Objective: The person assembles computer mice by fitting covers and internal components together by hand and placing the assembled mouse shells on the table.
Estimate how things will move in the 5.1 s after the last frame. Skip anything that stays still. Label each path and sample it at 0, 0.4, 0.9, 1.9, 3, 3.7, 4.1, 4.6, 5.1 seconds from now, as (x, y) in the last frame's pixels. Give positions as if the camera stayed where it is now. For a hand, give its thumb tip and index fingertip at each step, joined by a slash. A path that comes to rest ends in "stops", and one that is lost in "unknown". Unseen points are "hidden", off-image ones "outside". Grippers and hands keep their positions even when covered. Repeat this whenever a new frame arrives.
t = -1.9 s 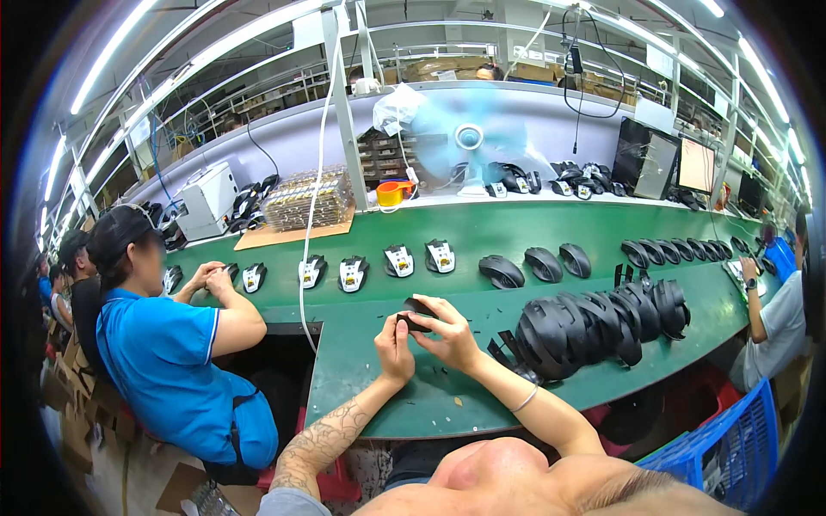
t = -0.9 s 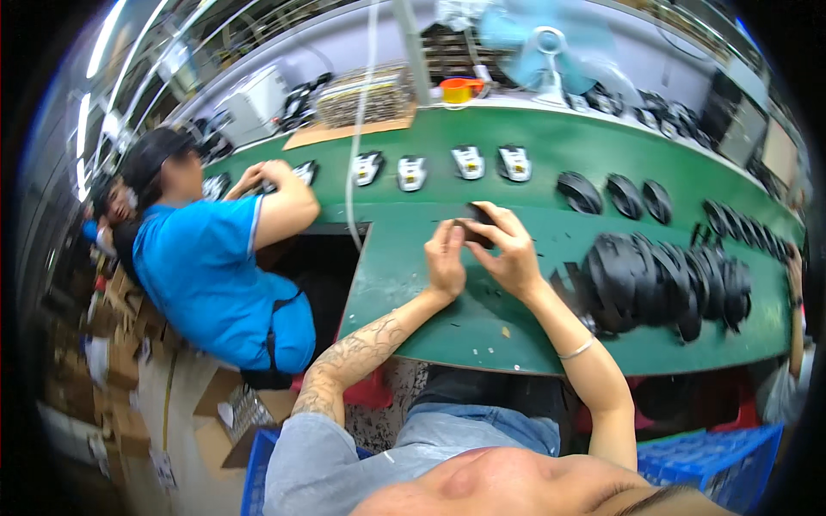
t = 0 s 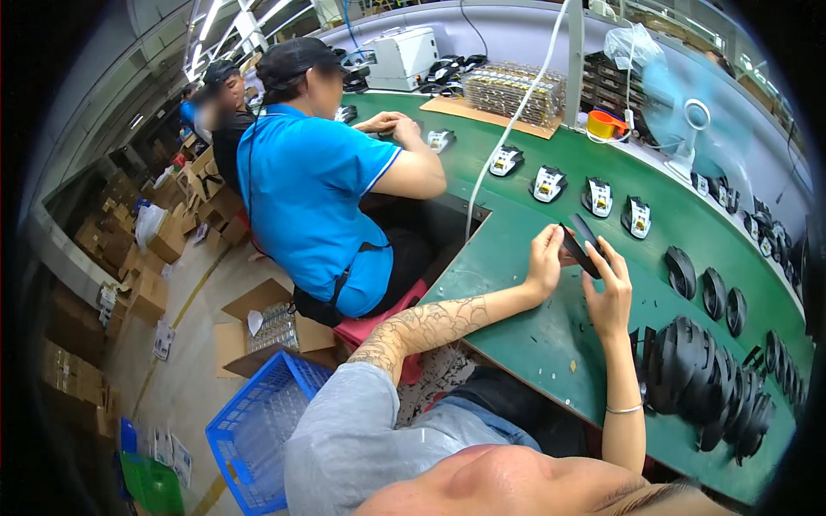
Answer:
black mouse top cover: (582, 245) (622, 209) (635, 214) (614, 220) (597, 256) (656, 223) (667, 251) stops
white and black mouse base: (636, 217) (635, 219) (634, 222) (610, 227) (594, 263) (654, 227) hidden hidden hidden
left hand: (559, 226)/(572, 234) (571, 236)/(574, 234) (598, 291)/(601, 281) (576, 225)/(590, 235) (583, 243)/(588, 237) (577, 230)/(600, 244) (579, 247)/(599, 256) stops
right hand: (585, 276)/(590, 244) (612, 226)/(624, 204) (633, 211)/(643, 212) (618, 234)/(632, 204) (621, 259)/(616, 251) (649, 235)/(658, 216) (572, 251)/(555, 204) (428, 341)/(441, 293) (547, 212)/(544, 207)

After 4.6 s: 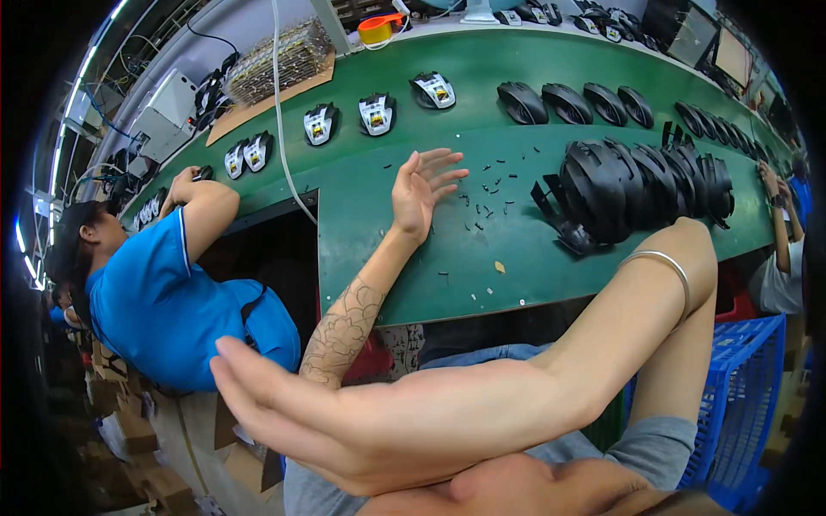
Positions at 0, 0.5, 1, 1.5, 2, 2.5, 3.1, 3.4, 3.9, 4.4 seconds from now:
black mouse top cover: (559, 219) (559, 219) (559, 219) (559, 218) (560, 218) (470, 231) (467, 202) (457, 207) (453, 210) (469, 209)
white and black mouse base: (432, 90) (432, 90) (413, 98) (352, 125) stops
white and black mouse base: (377, 114) (379, 114) (381, 115) (320, 140) stops
white and black mouse base: (320, 124) (320, 124) (320, 124) (297, 130) stops
left hand: (414, 152)/(450, 151) (419, 157)/(446, 154) (498, 196)/(495, 190) (497, 200)/(491, 193) (498, 197)/(492, 196) (508, 206)/(502, 185) (478, 180)/(477, 176) (478, 181)/(475, 176) (479, 186)/(477, 180) (477, 186)/(478, 182)
right hand: (329, 406)/(297, 360) (366, 151)/(360, 148) (403, 138)/(404, 84) (368, 143)/(339, 104) (551, 217)/(555, 180) (495, 184)/(481, 182) (348, 432)/(356, 404) (343, 417)/(309, 388) (393, 370)/(319, 423) (351, 430)/(281, 500)

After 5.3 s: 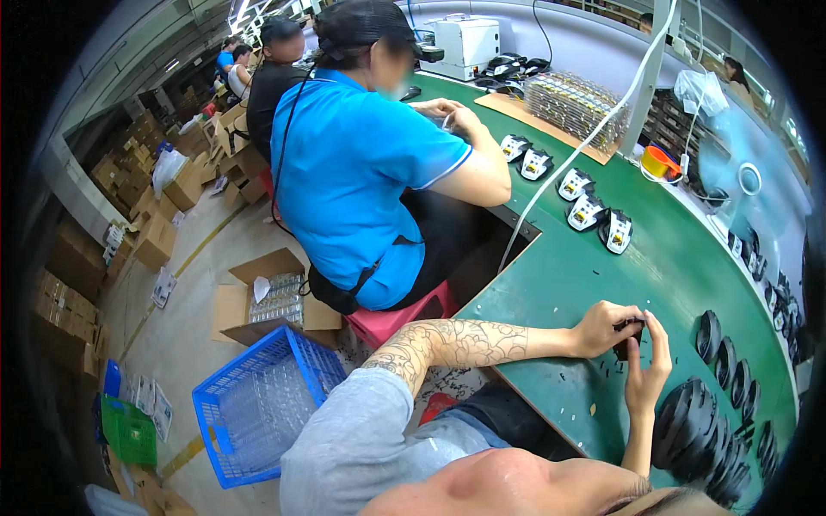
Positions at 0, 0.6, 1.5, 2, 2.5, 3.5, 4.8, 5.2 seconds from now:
black mouse top cover: (629, 338) (644, 328) (651, 335) (647, 335) (647, 337) (642, 338) (659, 314) (651, 245)
left hand: (637, 326)/(640, 316) (641, 334)/(640, 324) (636, 343)/(637, 337) (633, 332)/(632, 331) (630, 333)/(631, 333) (627, 330)/(635, 334) (620, 275)/(623, 292) (613, 266)/(615, 291)
right hand: (631, 343)/(649, 314) (654, 346)/(655, 336) (640, 349)/(661, 326) (634, 346)/(643, 330) (633, 348)/(644, 335) (630, 352)/(638, 339) (639, 338)/(658, 315) (638, 243)/(662, 231)

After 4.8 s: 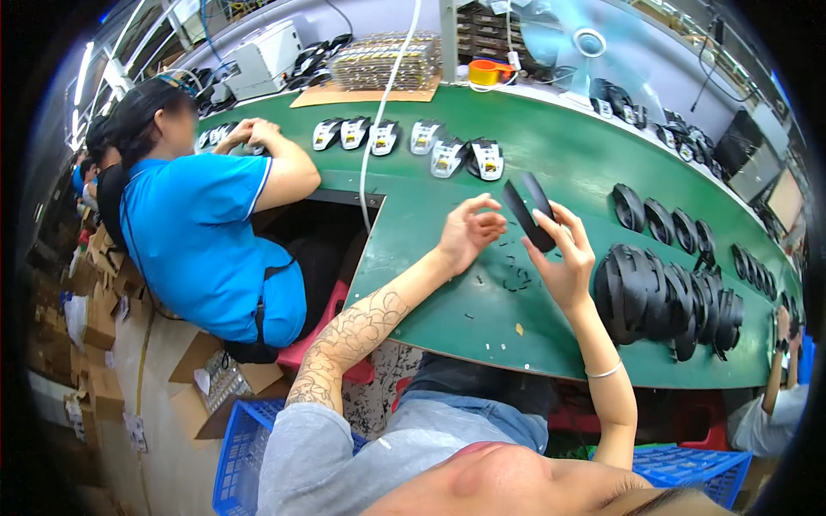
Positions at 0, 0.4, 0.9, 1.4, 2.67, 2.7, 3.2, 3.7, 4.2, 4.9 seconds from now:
black mouse top cover: (532, 212) (503, 150) (490, 153) (490, 180) (494, 211) (494, 212) (529, 191) (571, 185) (594, 176) (594, 176)
black mouse top cover: (608, 294) (608, 294) (608, 294) (608, 294) (608, 294) (608, 294) (608, 294) (608, 294) (608, 294) (596, 207)
white and black mouse base: (485, 159) (485, 159) (486, 162) (485, 186) (480, 219) (480, 220) (523, 198) hidden hidden hidden
left hand: (480, 194)/(493, 208) (467, 191)/(484, 211) (471, 196)/(487, 220) (463, 184)/(471, 189) (459, 184)/(477, 186) (454, 182)/(475, 185) (452, 176)/(485, 188) (459, 181)/(491, 193) (460, 183)/(488, 192) (482, 198)/(497, 200)
right hand: (531, 242)/(535, 212) (490, 154)/(510, 131) (475, 165)/(493, 138) (492, 206)/(506, 163) (504, 222)/(507, 205) (504, 222)/(506, 207) (551, 196)/(529, 195) (558, 201)/(554, 200) (548, 223)/(551, 198) (587, 217)/(592, 178)

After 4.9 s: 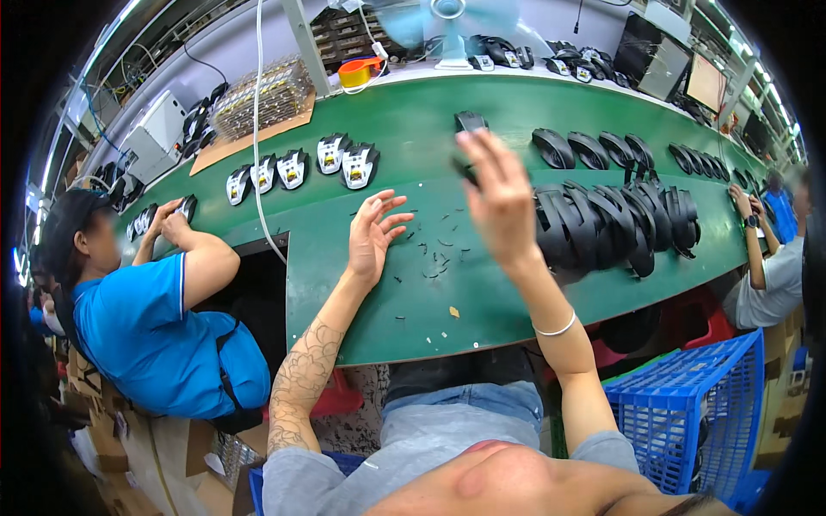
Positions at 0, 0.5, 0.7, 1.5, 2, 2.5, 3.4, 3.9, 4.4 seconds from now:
black mouse top cover: (470, 168) (413, 216) (410, 222) (435, 193) (447, 177) (442, 175) (416, 177) (413, 194) (412, 182)
white and black mouse base: (360, 165) (360, 165) (360, 165) (360, 165) (378, 143) (377, 145) (393, 191) (410, 207) (410, 192)
left hand: (372, 200)/(391, 195) (395, 215)/(406, 221) (391, 219)/(405, 228) (436, 197)/(428, 199) (411, 132)/(397, 134) (376, 148)/(355, 143) (376, 172)/(402, 167) (398, 187)/(396, 177) (428, 192)/(392, 170)
right hand: (479, 177)/(466, 138) (408, 229)/(402, 185) (408, 236)/(398, 196) (435, 206)/(433, 171) (440, 189)/(440, 158) (435, 188)/(435, 169) (420, 205)/(434, 160) (419, 216)/(431, 178) (451, 185)/(439, 182)

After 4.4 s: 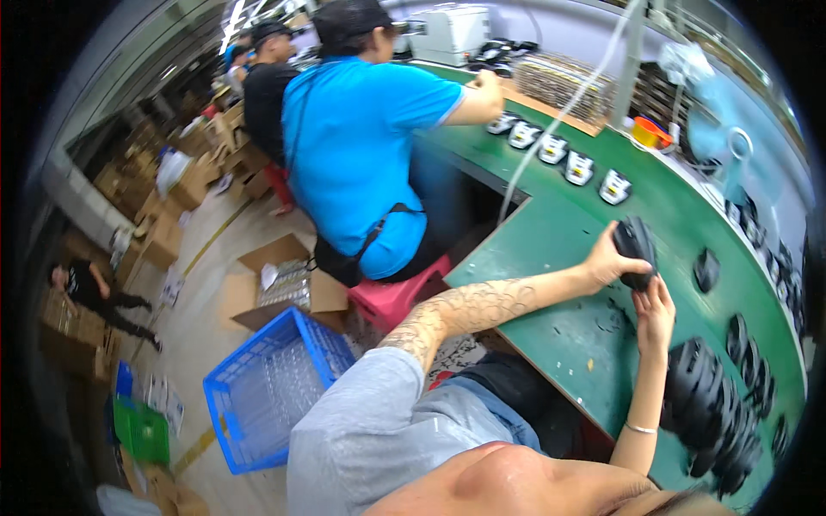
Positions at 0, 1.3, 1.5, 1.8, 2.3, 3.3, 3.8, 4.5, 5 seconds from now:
black mouse top cover: (635, 252) (670, 267) (672, 277) (685, 265) stops
white and black mouse base: (630, 257) (665, 272) hidden hidden hidden hidden hidden hidden hidden
left hand: (648, 269)/(635, 229) (628, 229)/(634, 238) (629, 232)/(636, 242) (629, 234)/(639, 245) (639, 297)/(643, 275) (620, 259)/(621, 254) (585, 190)/(605, 192) (554, 254)/(578, 234) (533, 258)/(551, 240)
right hand: (657, 280)/(650, 269) (674, 286)/(661, 278) (674, 293)/(662, 287) (656, 278)/(663, 269) (639, 286)/(653, 267) (607, 278)/(645, 276) (572, 274)/(599, 247) (538, 242)/(566, 225) (517, 384)/(540, 349)

